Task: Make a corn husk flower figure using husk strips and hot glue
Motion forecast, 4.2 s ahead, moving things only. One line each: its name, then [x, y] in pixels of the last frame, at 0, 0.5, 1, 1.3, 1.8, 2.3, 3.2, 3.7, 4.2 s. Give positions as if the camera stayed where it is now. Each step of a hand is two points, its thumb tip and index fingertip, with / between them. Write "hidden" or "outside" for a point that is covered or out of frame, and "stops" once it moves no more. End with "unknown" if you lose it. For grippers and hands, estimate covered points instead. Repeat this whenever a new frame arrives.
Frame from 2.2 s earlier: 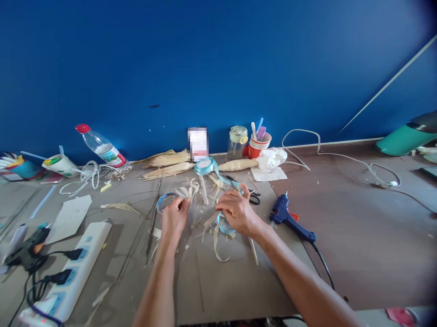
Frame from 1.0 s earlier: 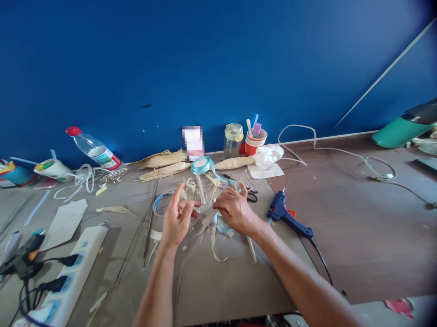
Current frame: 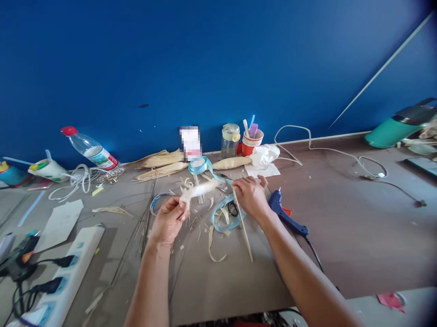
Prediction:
flat pale corn husk piece: [199, 190] [195, 188] [198, 187] [195, 196] [187, 193] [186, 193] [192, 195] [199, 199] [199, 201]
black and clear pen: [225, 176] [225, 176] [225, 176] [225, 176] [225, 176] [225, 176] [225, 176] [225, 176] [253, 162]
light blue ribbon with spool: [212, 174] [212, 174] [212, 174] [212, 174] [212, 174] [212, 174] [212, 174] [212, 174] [230, 174]
thin wooden stick: [243, 226] [243, 226] [243, 226] [243, 226] [243, 226] [244, 232] [238, 237] stops
left hand: [185, 204]/[183, 207] [206, 205]/[205, 203] [205, 206]/[206, 209] [203, 205]/[203, 207] [200, 203]/[199, 205] [200, 204]/[199, 205] [203, 204]/[201, 204] [210, 208]/[207, 205] [210, 207]/[207, 204]
right hand: [238, 186]/[232, 189] [211, 205]/[209, 205] [211, 208]/[211, 210] [217, 203]/[217, 207] [232, 206]/[231, 201] [240, 210]/[241, 205] [244, 194]/[240, 189] [242, 188]/[239, 182] [246, 169]/[245, 169]

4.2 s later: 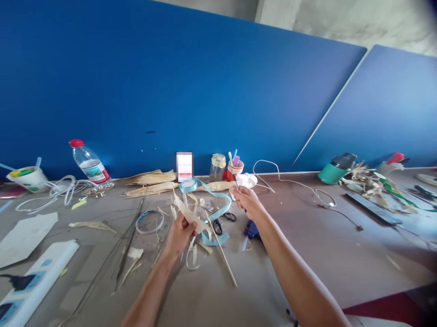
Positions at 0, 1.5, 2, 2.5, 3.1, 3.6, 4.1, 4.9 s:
flat pale corn husk piece: [189, 215] [187, 214] [206, 233] [208, 236] [209, 234] [207, 235] stops
black and clear pen: [236, 184] [209, 209] [211, 220] [222, 205] [229, 221] [230, 224] stops
left hand: [199, 222]/[196, 220] [201, 221]/[196, 218] [200, 239]/[206, 242] [207, 259]/[214, 245] [208, 268]/[216, 246] [209, 271]/[218, 244] stops
right hand: [231, 190]/[230, 191] [204, 221]/[203, 220] [216, 234]/[212, 233] [225, 208]/[218, 196] [227, 209]/[214, 216] [217, 227]/[216, 228] [218, 228]/[217, 233] [216, 231]/[214, 234]

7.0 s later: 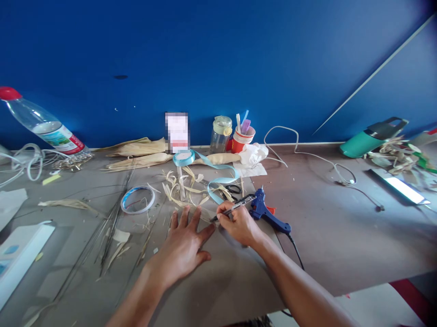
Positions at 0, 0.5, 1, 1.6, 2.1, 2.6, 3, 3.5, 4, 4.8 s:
black and clear pen: [233, 209] [237, 206] [245, 201] [232, 208] [230, 209] [229, 209] [231, 209] [234, 208] [237, 208] [242, 207]
right hand: [221, 216]/[219, 220] [228, 215]/[225, 220] [231, 211]/[229, 214] [219, 214]/[215, 215] [216, 216]/[212, 216] [217, 216]/[213, 217] [218, 215]/[214, 216] [222, 215]/[217, 217] [225, 216]/[220, 218] [232, 217]/[227, 218]

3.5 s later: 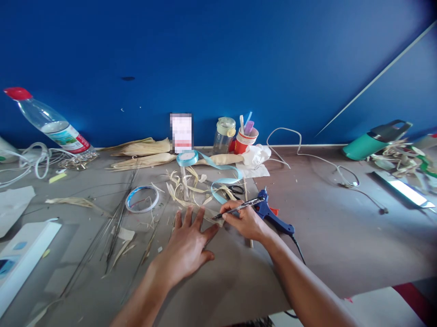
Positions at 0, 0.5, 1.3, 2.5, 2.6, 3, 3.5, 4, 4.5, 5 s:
black and clear pen: [238, 208] [241, 208] [246, 207] [237, 209] [237, 209] [239, 208] [244, 207] [247, 207] [247, 204] [235, 211]
right hand: [226, 215]/[221, 217] [229, 216]/[224, 217] [236, 217]/[231, 218] [225, 215]/[220, 215] [225, 215]/[220, 216] [227, 215]/[222, 216] [231, 216]/[226, 217] [236, 217]/[231, 218] [231, 211]/[226, 210] [222, 217]/[215, 217]

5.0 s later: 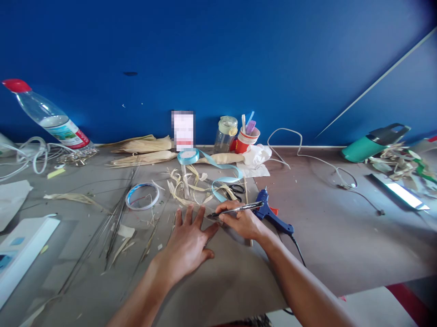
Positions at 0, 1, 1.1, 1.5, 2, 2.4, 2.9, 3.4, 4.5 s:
flat pale corn husk piece: [208, 215] [207, 215] [207, 215] [208, 215] [209, 214] [209, 213] [211, 186] [197, 192] [176, 187]
black and clear pen: [236, 210] [234, 211] [235, 210] [235, 210] [250, 203] [230, 226] [252, 221] [255, 241] [236, 234]
left hand: [209, 254]/[219, 223] [209, 255]/[219, 223] [208, 254]/[220, 223] [209, 255]/[219, 224] [209, 255]/[218, 224] [209, 254]/[219, 224] [205, 214]/[209, 207] [212, 210]/[210, 215] [194, 196]/[190, 200]
right hand: [222, 216]/[216, 215] [222, 216]/[216, 216] [222, 216]/[216, 215] [223, 215]/[217, 215] [229, 204]/[222, 198] [220, 216]/[211, 204] [230, 203]/[226, 192] [225, 211]/[218, 200] [219, 217]/[208, 201]

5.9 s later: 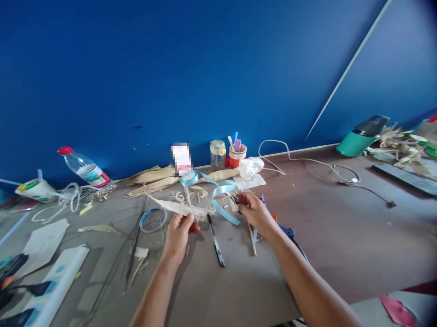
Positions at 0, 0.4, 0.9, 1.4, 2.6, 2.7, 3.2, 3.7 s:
flat pale corn husk piece: [180, 208] [180, 208] [198, 216] [178, 209] [188, 212] [188, 211] [185, 207] [176, 204]
black-handled scissors: [236, 199] [236, 204] [231, 222] [245, 221] [260, 191] [257, 194] [237, 222] [226, 247]
light blue ribbon with spool: [219, 186] [219, 189] [211, 193] [216, 186] [229, 180] [229, 181] [223, 183] [223, 183]
left hand: [195, 214]/[194, 217] [195, 213]/[194, 216] [210, 224]/[211, 211] [189, 212]/[189, 211] [200, 219]/[202, 215] [200, 218]/[202, 219] [194, 214]/[195, 215] [185, 212]/[186, 211]
right hand: [239, 207]/[235, 199] [238, 205]/[238, 206] [229, 225]/[230, 196] [241, 228]/[227, 211] [250, 189]/[255, 177] [249, 194]/[252, 183] [228, 229]/[223, 215] [219, 253]/[216, 244]

